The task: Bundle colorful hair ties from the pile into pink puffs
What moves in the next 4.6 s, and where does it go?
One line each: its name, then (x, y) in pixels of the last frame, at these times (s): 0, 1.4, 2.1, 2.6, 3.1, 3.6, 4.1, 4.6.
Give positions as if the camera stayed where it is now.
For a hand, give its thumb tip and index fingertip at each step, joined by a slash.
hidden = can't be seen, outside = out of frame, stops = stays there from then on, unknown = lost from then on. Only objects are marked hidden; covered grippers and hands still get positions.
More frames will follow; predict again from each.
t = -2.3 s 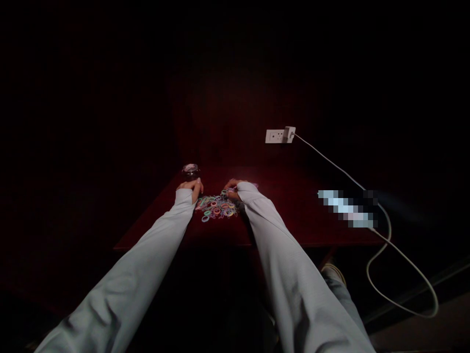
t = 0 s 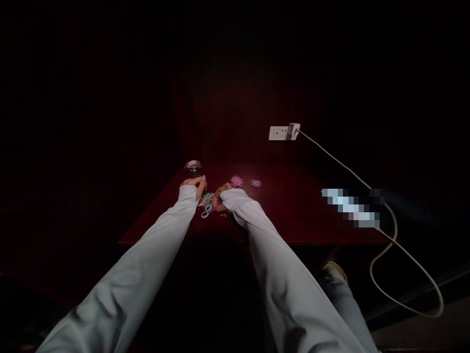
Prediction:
left hand: (204, 176)/(204, 189) (204, 177)/(204, 189) (216, 187)/(216, 194) (216, 185)/(218, 196) (220, 187)/(218, 196) stops

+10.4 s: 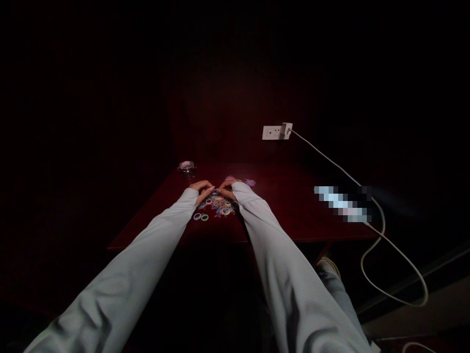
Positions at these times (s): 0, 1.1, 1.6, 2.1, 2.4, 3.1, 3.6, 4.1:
small purple hair tie: (215, 189) (215, 187) (214, 186) (215, 189) (216, 190) (279, 132) (274, 156) (250, 183)
right hand: (214, 190)/(217, 193) (217, 188)/(217, 190) (218, 186)/(217, 186) (217, 192)/(216, 191) (218, 192)/(217, 192) (274, 136)/(271, 136) (277, 154)/(275, 153) (251, 183)/(257, 181)

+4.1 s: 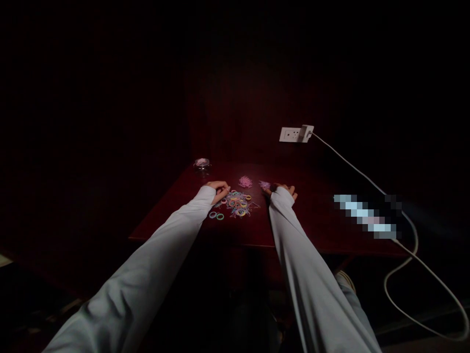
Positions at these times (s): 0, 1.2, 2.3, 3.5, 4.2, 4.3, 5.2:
left hand: (229, 188)/(225, 193) (231, 194)/(232, 187) (229, 195)/(232, 190) stops
right hand: (267, 185)/(272, 184) (261, 191)/(255, 188) (253, 198)/(255, 199) (251, 203)/(255, 202) (249, 201)/(253, 198) (250, 201)/(252, 198) (250, 203)/(254, 202)

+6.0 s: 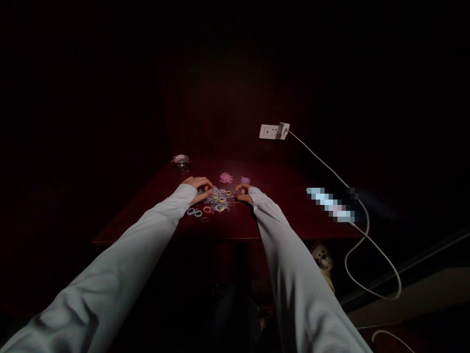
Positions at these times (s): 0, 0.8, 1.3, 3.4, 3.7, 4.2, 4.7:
small purple hair tie: (234, 196) (234, 196) (241, 186) hidden hidden hidden hidden
left hand: (211, 190)/(211, 190) (211, 189)/(211, 190) (210, 190)/(211, 191) (215, 209)/(221, 190) (215, 204)/(219, 193) (213, 201)/(220, 192) (215, 202)/(216, 200)

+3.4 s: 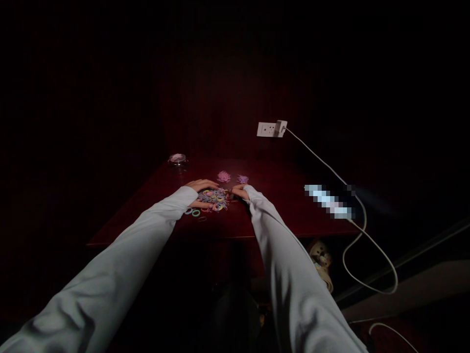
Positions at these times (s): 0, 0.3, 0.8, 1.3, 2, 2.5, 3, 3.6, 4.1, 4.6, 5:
left hand: (213, 208)/(218, 189) (213, 203)/(217, 192) (211, 200)/(218, 191) (213, 201)/(214, 199) (210, 197)/(210, 194) (211, 200)/(214, 197) (213, 197)/(213, 196) (212, 197)/(212, 196) (211, 196)/(211, 196) (213, 198)/(213, 192) (219, 198)/(215, 193)

